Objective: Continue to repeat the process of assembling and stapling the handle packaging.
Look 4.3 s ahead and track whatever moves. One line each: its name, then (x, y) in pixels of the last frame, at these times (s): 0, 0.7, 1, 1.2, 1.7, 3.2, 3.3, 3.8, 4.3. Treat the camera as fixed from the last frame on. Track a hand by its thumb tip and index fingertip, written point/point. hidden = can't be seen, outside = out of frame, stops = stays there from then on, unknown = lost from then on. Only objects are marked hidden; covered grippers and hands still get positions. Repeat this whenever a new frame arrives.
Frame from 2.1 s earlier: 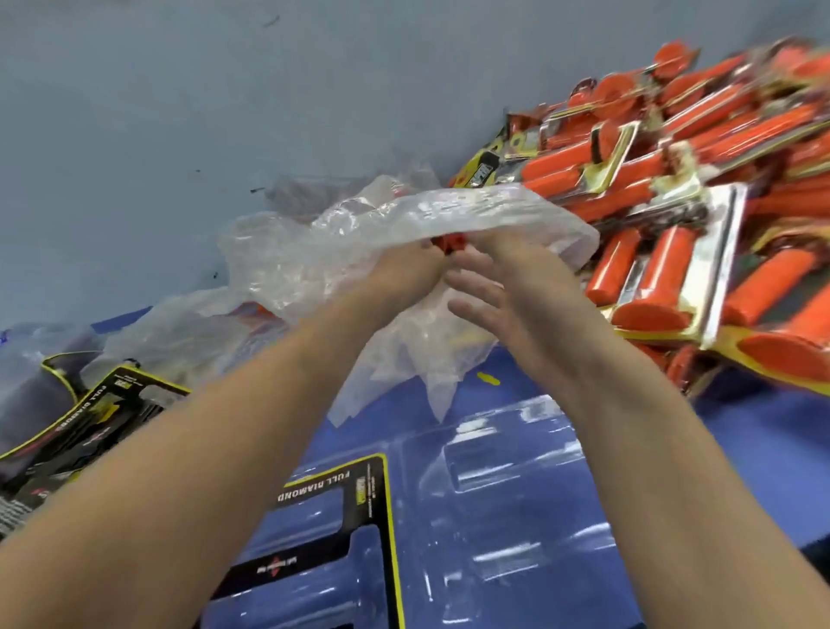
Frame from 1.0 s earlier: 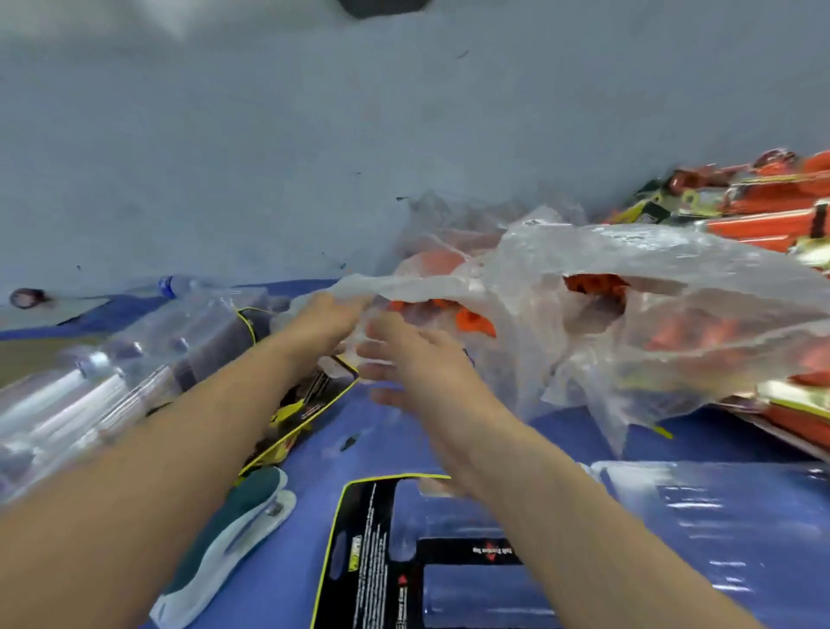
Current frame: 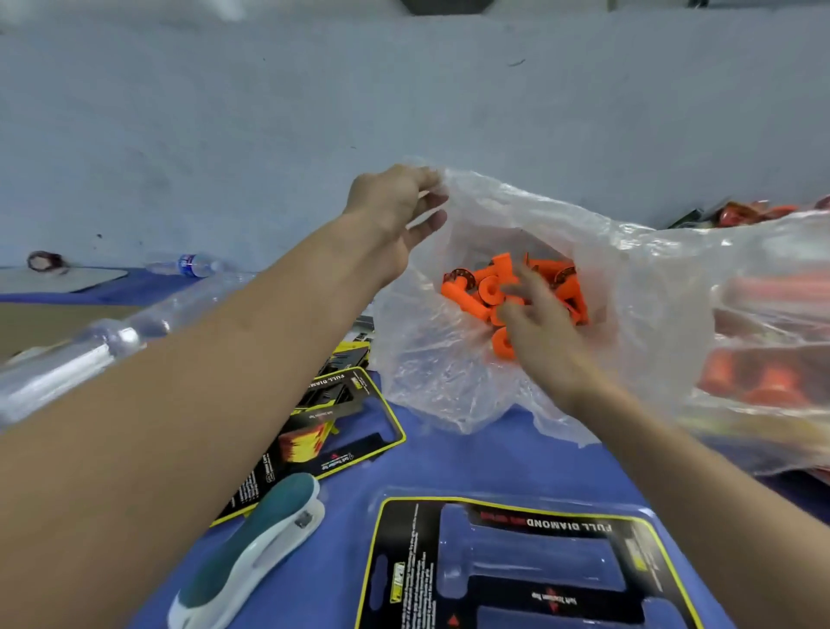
translucent plastic bag of grips: (519, 305) (506, 323) stops
orange handlebar grip: hidden (529, 349) (522, 344) (534, 374) (587, 420) (514, 508) (518, 525) (525, 544) (527, 557)
left hand: (438, 181)/(437, 173) (502, 321)/(515, 320) (494, 332)/(508, 334) (498, 330)/(517, 363) (472, 368)/(467, 363) (441, 467)/(442, 479) (445, 478)/(444, 490) (452, 497)/(445, 511) (456, 506)/(457, 531)
right hand: (496, 294)/(482, 265) (540, 338)/(539, 335) (521, 338)/(519, 325) (512, 365)/(549, 369) (618, 509)/(635, 440) (653, 503)/(617, 472) (649, 515)/(614, 491) (621, 540)/(603, 524) (619, 538)/(600, 530)

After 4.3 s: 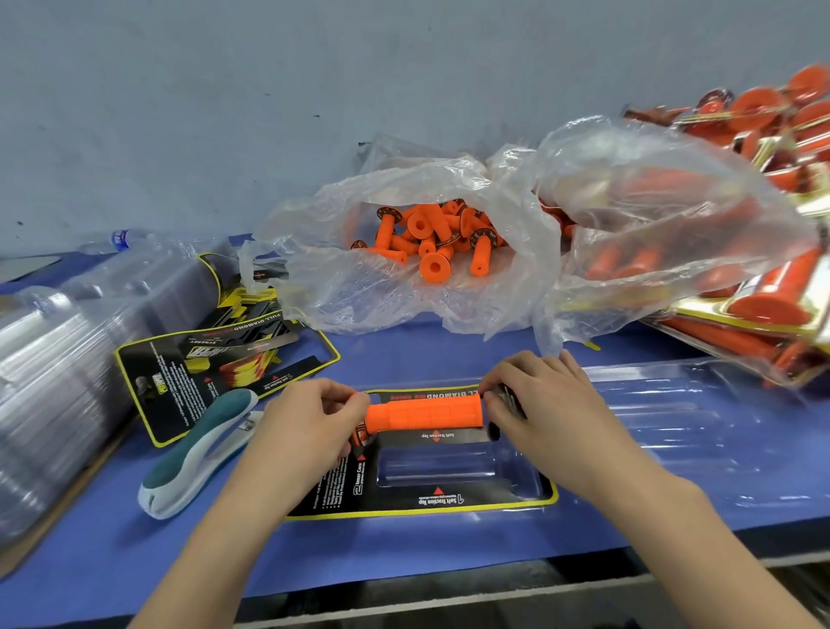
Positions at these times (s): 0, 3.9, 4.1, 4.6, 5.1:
translucent plastic bag of grips: (664, 227) (566, 236) (576, 226) (623, 215) (623, 215)
orange handlebar grip: (421, 414) hidden (446, 399) stops
orange handlebar grip: hidden (578, 210) (563, 216) (505, 257) (423, 296)
left hand: (364, 387)/(366, 405) (583, 184)/(583, 195) (545, 211)/(538, 199) (412, 223)/(433, 224) (404, 259)/(383, 256)
right hand: (488, 387)/(481, 388) (759, 134)/(776, 70) (773, 192)/(786, 121) (525, 285)/(527, 240) (450, 335)/(462, 273)

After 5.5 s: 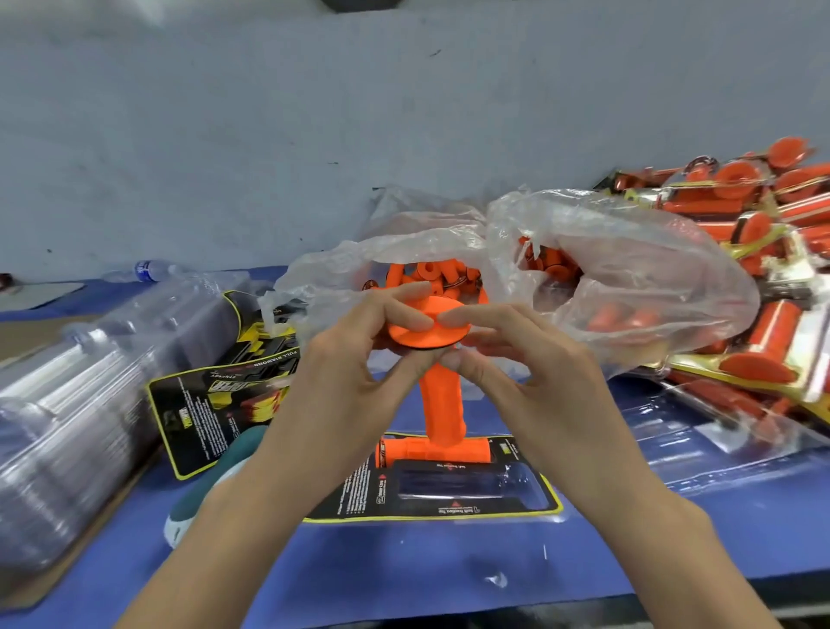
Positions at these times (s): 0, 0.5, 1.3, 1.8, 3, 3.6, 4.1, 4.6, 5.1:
orange handlebar grip: (440, 383) (480, 387) (481, 404) (488, 417) (498, 488) (465, 513) (465, 513) (465, 513) (483, 507)
clear clamshell package with printed card: (447, 480) (447, 480) (447, 480) (447, 480) (447, 480) (447, 480) (445, 490) (417, 498) (421, 487)
left hand: (451, 338)/(428, 325) (482, 372)/(470, 333) (477, 397)/(481, 374) (484, 403)/(486, 382) (502, 490)/(512, 460) (301, 449)/(293, 476) (304, 473)/(294, 500) (303, 473)/(291, 501) (472, 579)/(481, 542)
right hand: (443, 356)/(435, 324) (496, 330)/(504, 314) (511, 371)/(514, 364) (524, 373)/(526, 376) (532, 455)/(498, 428) (618, 452)/(624, 444) (629, 496)/(625, 494) (492, 562)/(500, 526) (560, 536)/(514, 527)

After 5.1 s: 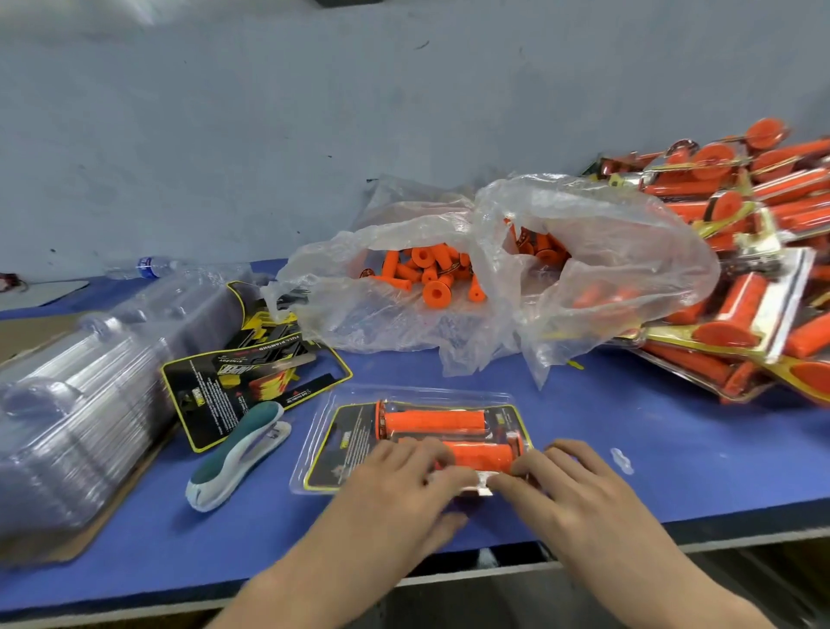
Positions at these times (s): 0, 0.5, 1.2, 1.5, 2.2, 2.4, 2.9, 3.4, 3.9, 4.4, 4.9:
orange handlebar grip: (432, 421) (440, 419) (430, 416) (430, 415) (438, 420) (435, 423) (443, 422) (444, 433) (448, 457) (429, 462) (418, 453)
orange handlebar grip: (469, 457) (471, 455) (455, 455) (434, 458) (407, 448) (402, 447) (403, 441) (399, 442) (411, 435) (415, 426) (402, 417)
clear clamshell package with printed card: (415, 444) (434, 442) (426, 443) (414, 441) (419, 432) (416, 435) (423, 431) (425, 438) (458, 444) (461, 445) (434, 439)
left hand: (462, 521)/(470, 490) (397, 469)/(371, 482) (333, 478)/(316, 479) (395, 499)/(391, 482) (395, 514)/(416, 484) (428, 517)/(431, 494) (395, 482)/(389, 491) (382, 510)/(385, 506) (396, 522)/(392, 503) (366, 492)/(347, 493) (346, 474)/(328, 476)
right hand: (539, 481)/(499, 478) (533, 485)/(525, 484) (548, 487)/(537, 484) (495, 501)/(492, 505) (457, 491)/(464, 490) (449, 492)/(459, 490) (451, 484)/(470, 486) (448, 509)/(452, 490) (426, 490)/(420, 505) (470, 486)/(460, 491) (498, 469)/(530, 480)

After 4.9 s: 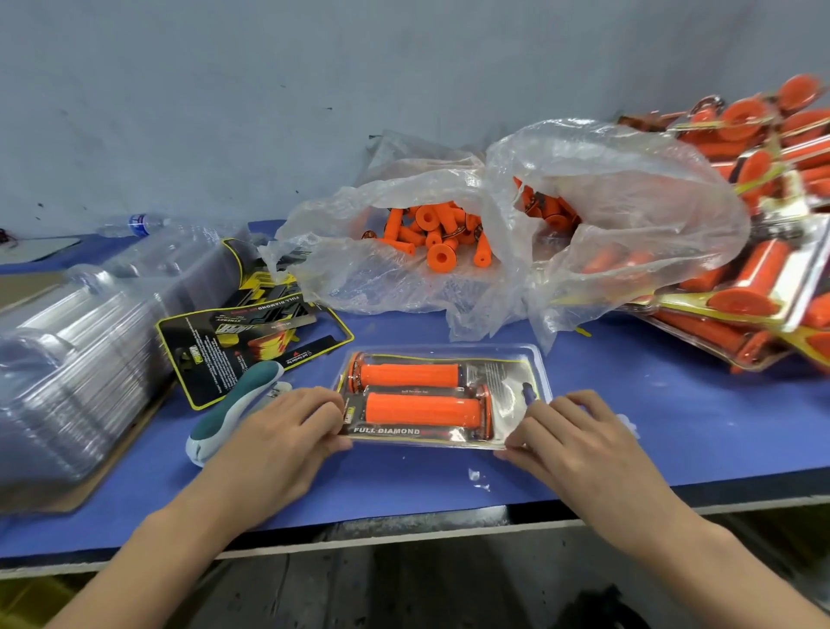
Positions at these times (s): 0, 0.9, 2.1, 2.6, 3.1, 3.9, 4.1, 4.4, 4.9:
orange handlebar grip: (425, 410) (460, 421) (454, 381) (463, 372) (487, 362) (475, 362) stops
orange handlebar grip: (407, 375) (410, 402) (438, 419) (474, 408) (504, 398) (490, 400) stops
clear clamshell package with printed card: (441, 397) (455, 414) (434, 397) (442, 390) (474, 383) (469, 382) (466, 381) stops
left hand: (349, 431)/(330, 433) (359, 439)/(355, 437) (461, 474)/(462, 475) (467, 429)/(459, 433) (402, 418)/(397, 420) (421, 430)/(420, 365) (437, 433)/(444, 410) (457, 424)/(459, 425) (467, 417)/(459, 420)
right hand: (504, 430)/(536, 441) (487, 447)/(482, 446) (520, 471)/(511, 466) (495, 462)/(496, 440) (536, 433)/(539, 434) (510, 433)/(508, 433) (510, 431)/(508, 432) (507, 438)/(537, 434) (504, 438)/(506, 414)

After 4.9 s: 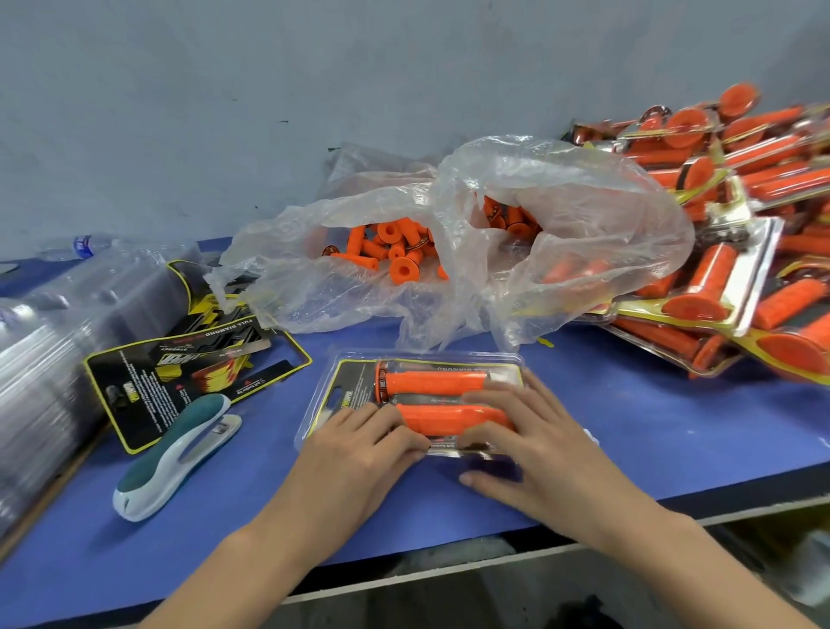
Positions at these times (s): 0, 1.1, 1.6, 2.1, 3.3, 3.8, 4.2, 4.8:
orange handlebar grip: (433, 383) (426, 377) (427, 375) (432, 373) (429, 379) (424, 392) (418, 412) (405, 414)
orange handlebar grip: (450, 420) (431, 414) (434, 414) (430, 408) (439, 413) (462, 411) (473, 399) (421, 386)
clear clamshell package with printed card: (418, 405) (409, 396) (410, 393) (416, 393) (416, 396) (430, 424) (431, 443) (431, 426)
teal and white stapler: (176, 457) (313, 505) (384, 475) (390, 483) (205, 453) stops
left hand: (421, 446)/(416, 448) (342, 435)/(339, 510) (414, 411)/(427, 465) (418, 414)/(427, 470) (351, 469)/(368, 428) (355, 457)/(375, 444) (334, 473)/(362, 449) (451, 467)/(449, 477)
right hand: (462, 466)/(464, 439) (440, 448)/(445, 445) (437, 452)/(456, 448) (432, 455)/(421, 406) (454, 443)/(448, 444) (478, 436)/(471, 436) (467, 475)/(449, 462) (477, 414)/(472, 387)

